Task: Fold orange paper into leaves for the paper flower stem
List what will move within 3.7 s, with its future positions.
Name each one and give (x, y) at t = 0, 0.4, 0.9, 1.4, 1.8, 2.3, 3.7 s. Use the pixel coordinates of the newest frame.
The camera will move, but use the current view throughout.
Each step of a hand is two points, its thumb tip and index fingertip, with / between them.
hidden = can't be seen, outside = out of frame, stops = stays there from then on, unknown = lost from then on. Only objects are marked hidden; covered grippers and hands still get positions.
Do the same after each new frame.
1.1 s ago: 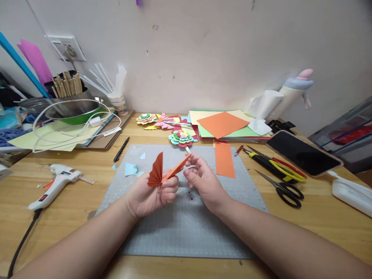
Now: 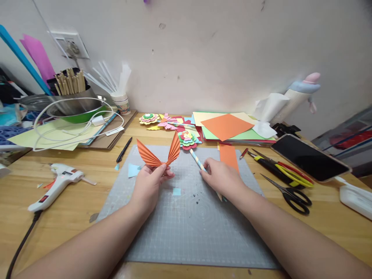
pleated orange paper leaves: (162, 161) (160, 160) (176, 165) (175, 165) (176, 165) (173, 168) (177, 164)
paper flower with striped stem: (191, 146) (200, 134) (178, 138) (176, 139) (177, 138) stops
left hand: (168, 164)/(165, 165) (166, 162)/(165, 165) (182, 171)/(183, 174) (183, 172)/(182, 174) (183, 173)/(183, 174) (181, 175)/(180, 172) (180, 170)/(181, 171)
right hand: (204, 172)/(206, 172) (195, 171)/(198, 178) (179, 188)/(186, 185) (179, 189)/(187, 185) (178, 189)/(187, 185) (179, 190)/(183, 187) (179, 188)/(183, 182)

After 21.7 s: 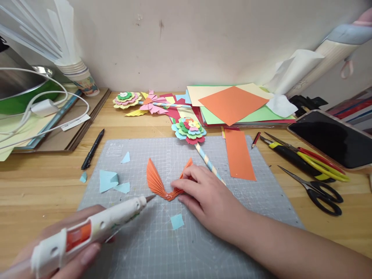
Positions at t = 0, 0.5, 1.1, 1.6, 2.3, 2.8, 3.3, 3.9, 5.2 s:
pleated orange paper leaves: (167, 191) (170, 192) (170, 192) (171, 193) (176, 198) (178, 207) (178, 205) (180, 202) (181, 202)
white hot glue gun: hidden hidden (7, 198) outside stops
small light blue paper square: (177, 222) (177, 222) (176, 229) (180, 234) (182, 210) (182, 219) (180, 214) (174, 226) (176, 217)
right hand: (185, 193)/(175, 190) (181, 228)/(182, 218) (185, 232)/(184, 231) (188, 237)/(184, 232) (185, 217)/(178, 214) (188, 214)/(188, 223) (182, 211)/(185, 218) (199, 241)/(198, 254) (194, 242)/(200, 245)

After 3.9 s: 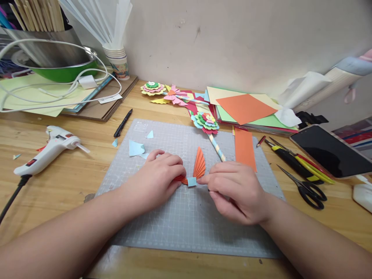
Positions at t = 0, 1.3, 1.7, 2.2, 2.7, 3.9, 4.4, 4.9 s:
pleated orange paper leaves: (194, 172) (195, 172) (195, 172) (190, 174) (191, 174) (180, 168) stops
small light blue paper square: (192, 182) (190, 182) (190, 181) (186, 178) stops
left hand: (179, 179)/(184, 181) (180, 178)/(184, 181) (181, 178)/(184, 181) (182, 178)/(185, 175) (185, 180)/(185, 178) (185, 187)/(184, 189) (184, 185)/(181, 191) (184, 184)/(184, 189)
right hand: (213, 189)/(211, 198) (205, 195)/(208, 201) (208, 193)/(208, 199) (197, 180)/(191, 172) (195, 175)/(193, 174) stops

